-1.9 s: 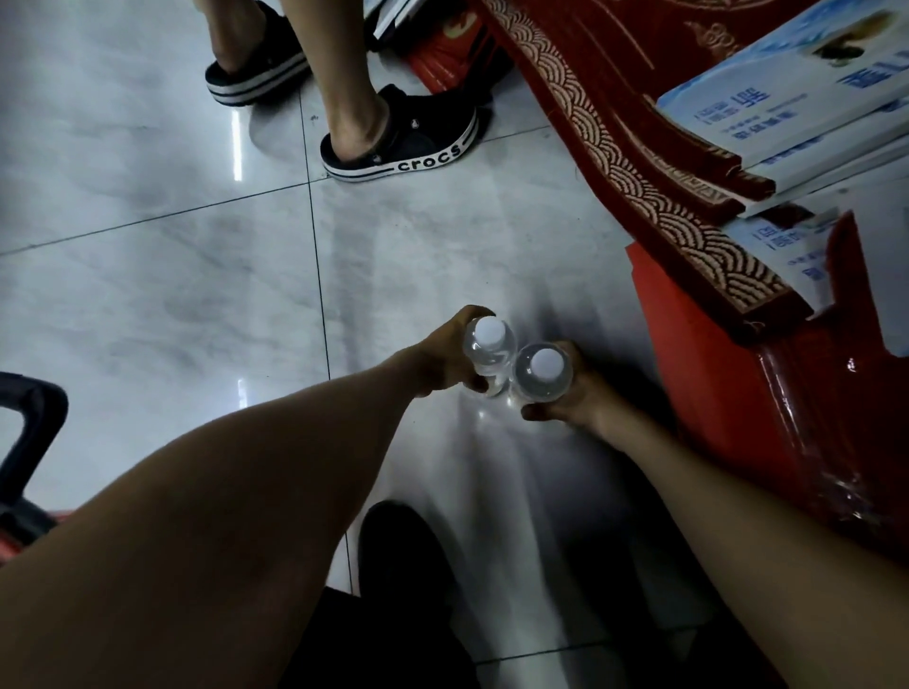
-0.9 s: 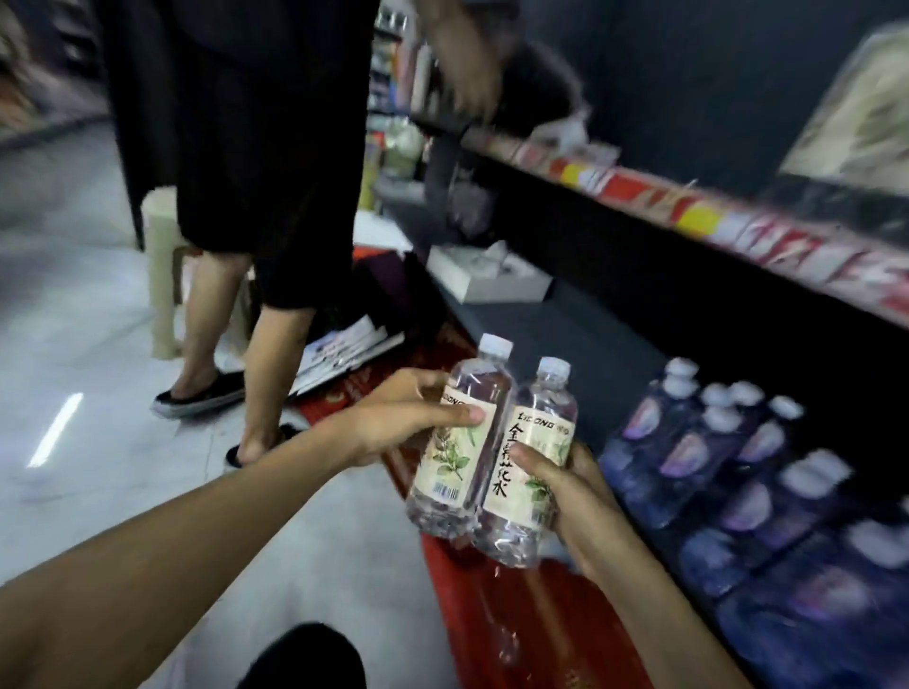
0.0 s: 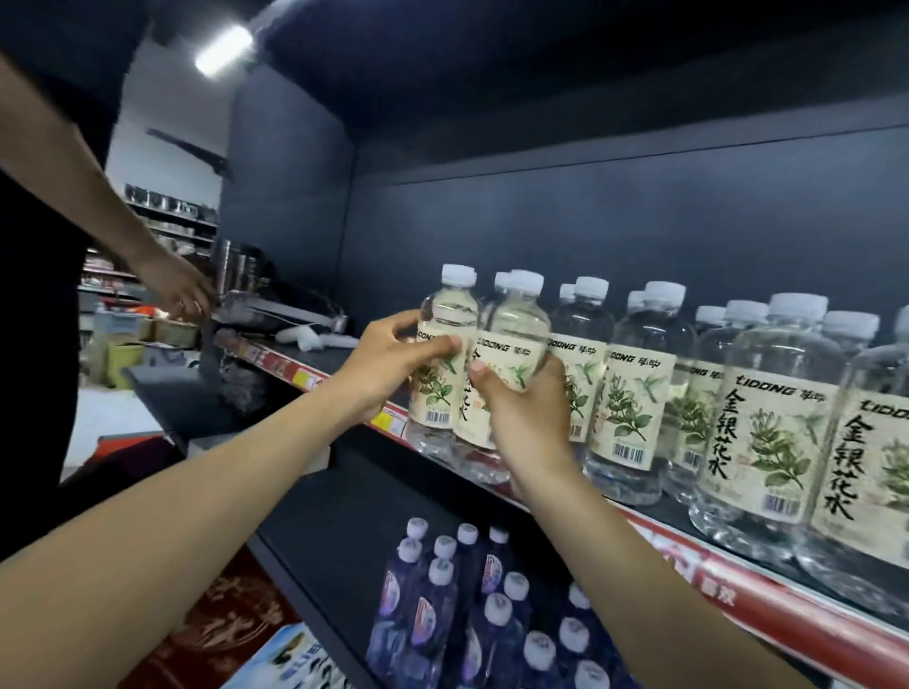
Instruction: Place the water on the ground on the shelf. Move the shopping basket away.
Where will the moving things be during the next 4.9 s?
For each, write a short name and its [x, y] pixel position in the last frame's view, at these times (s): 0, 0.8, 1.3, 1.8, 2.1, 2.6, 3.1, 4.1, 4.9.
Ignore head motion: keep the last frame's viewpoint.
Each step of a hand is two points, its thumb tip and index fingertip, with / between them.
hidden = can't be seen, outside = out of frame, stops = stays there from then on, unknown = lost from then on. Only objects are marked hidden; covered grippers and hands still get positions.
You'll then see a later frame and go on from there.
clear water bottle with floral label: [442, 365] [448, 348] [448, 346] [452, 347] [450, 348] [450, 350] hidden hidden hidden
clear water bottle with floral label: [504, 381] [500, 354] [497, 353] [499, 353] [497, 354] [496, 357] hidden hidden hidden
left hand: [458, 346]/[451, 324] [458, 328]/[457, 319] [448, 394]/[446, 332] [447, 392]/[448, 339] [465, 398]/[445, 361] [394, 441]/[381, 384] outside unknown
right hand: [470, 358]/[513, 350] [480, 339]/[543, 333] [472, 374]/[542, 341] [486, 385]/[548, 345] [467, 397]/[537, 358] [436, 492]/[451, 414] outside unknown

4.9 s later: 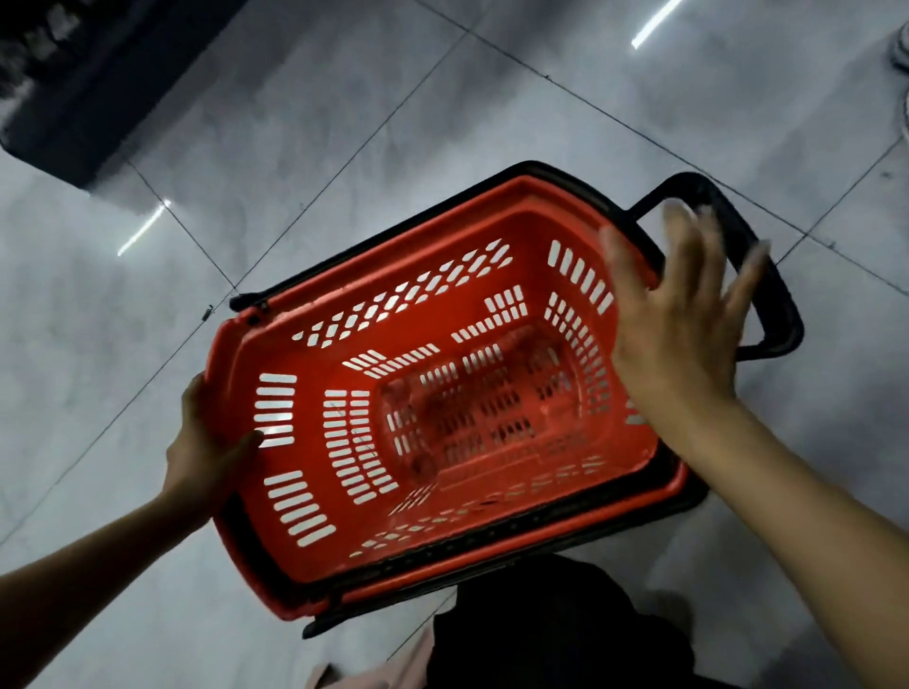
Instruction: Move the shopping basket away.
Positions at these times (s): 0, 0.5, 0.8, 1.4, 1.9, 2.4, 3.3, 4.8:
red shopping basket with black handles: [454, 402] [327, 401] hidden hidden hidden hidden hidden hidden
left hand: [280, 426]/[219, 372] [21, 383]/outside unknown
right hand: [637, 320]/[626, 236] [730, 279]/[802, 98] unknown

